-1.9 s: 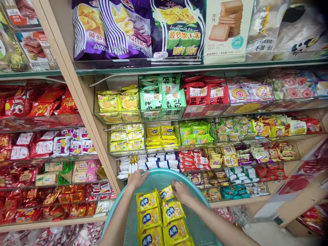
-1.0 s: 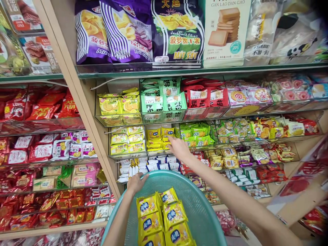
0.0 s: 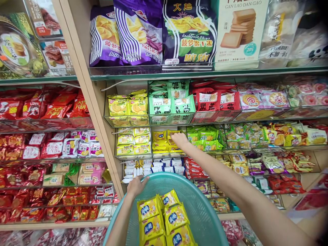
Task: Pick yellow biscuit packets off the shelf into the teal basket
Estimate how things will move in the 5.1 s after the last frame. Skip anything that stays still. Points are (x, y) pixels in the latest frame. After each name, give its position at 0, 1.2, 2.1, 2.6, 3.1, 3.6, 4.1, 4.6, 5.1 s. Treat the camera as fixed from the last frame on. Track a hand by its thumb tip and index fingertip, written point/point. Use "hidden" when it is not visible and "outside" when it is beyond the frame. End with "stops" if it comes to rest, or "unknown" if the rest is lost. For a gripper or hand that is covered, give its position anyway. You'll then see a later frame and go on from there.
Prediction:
teal plastic basket: (165, 221) (166, 231) (166, 231) (166, 225) (165, 223) (165, 223) (165, 219) (166, 218) (163, 221)
yellow biscuit packet: (173, 136) (165, 185) (171, 201) stops
right hand: (176, 139)/(172, 137) (166, 183)/(168, 177) (173, 199)/(173, 193) (174, 201)/(173, 195) (174, 199)/(171, 195) (176, 194)/(172, 190) (177, 196)/(174, 192) (171, 156)/(173, 157) (173, 135)/(168, 128)

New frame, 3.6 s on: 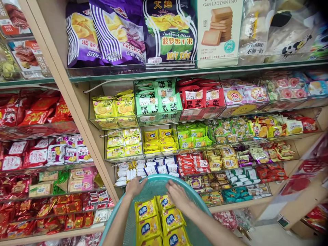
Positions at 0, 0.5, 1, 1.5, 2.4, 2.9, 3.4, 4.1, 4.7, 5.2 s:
teal plastic basket: (159, 222) (160, 218) (160, 218) (157, 221) (158, 226) (161, 230) (160, 232) (160, 232) (159, 228) (159, 227)
yellow biscuit packet: (165, 134) (165, 134) (165, 134) (162, 134) (163, 134) (163, 176) (163, 188) (164, 202) stops
left hand: (147, 178)/(143, 180) (147, 177)/(143, 180) (144, 178)/(140, 181) (140, 181)/(137, 183) (141, 181)/(138, 183) (144, 180)/(141, 183) stops
right hand: (170, 193)/(166, 189) (170, 195)/(168, 191) (162, 155)/(165, 157) (165, 135)/(160, 128) (164, 133)/(163, 134) (163, 176)/(163, 162) (165, 189)/(166, 181) (166, 199)/(166, 192) (166, 201)/(164, 197) (166, 200)/(165, 196)

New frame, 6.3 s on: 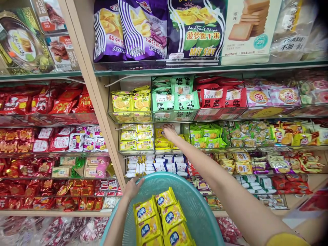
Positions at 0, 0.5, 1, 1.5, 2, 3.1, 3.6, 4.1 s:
teal plastic basket: (161, 221) (162, 220) (161, 222) (163, 226) (163, 229) (164, 233) (162, 232) (159, 234)
yellow biscuit packet: (161, 133) (161, 134) (166, 133) (178, 179) (174, 187) (167, 200) (167, 202) (164, 202)
right hand: (164, 133)/(160, 129) (164, 134)/(161, 131) (171, 135)/(168, 132) (182, 177)/(182, 165) (178, 186)/(177, 182) (170, 203)/(166, 192) (169, 204)/(165, 195) (166, 201)/(162, 196)

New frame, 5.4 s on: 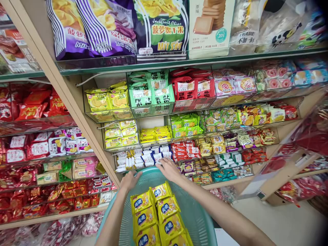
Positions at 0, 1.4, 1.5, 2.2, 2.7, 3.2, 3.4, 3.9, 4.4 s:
teal plastic basket: (156, 217) (160, 225) (158, 224) (147, 217) (147, 216) (146, 216) (146, 216) (145, 216) (145, 213)
white and blue snack packet: hidden hidden hidden hidden hidden (156, 170) (161, 193) (169, 222) (172, 224)
left hand: (142, 171)/(138, 173) (143, 178)/(137, 181) (141, 178)/(135, 182) (131, 175)/(125, 179) (132, 173)/(125, 174) stops
right hand: (157, 165)/(158, 163) (170, 156)/(168, 151) (165, 156)/(163, 151) (150, 158)/(147, 157) (150, 160)/(147, 159) (154, 171)/(155, 163) (160, 194)/(159, 186) (172, 229)/(162, 213) (173, 225)/(167, 210)

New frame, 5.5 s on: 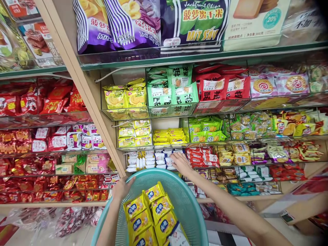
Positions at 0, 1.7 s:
right hand: (174, 163)/(170, 159) (162, 159)/(156, 156)

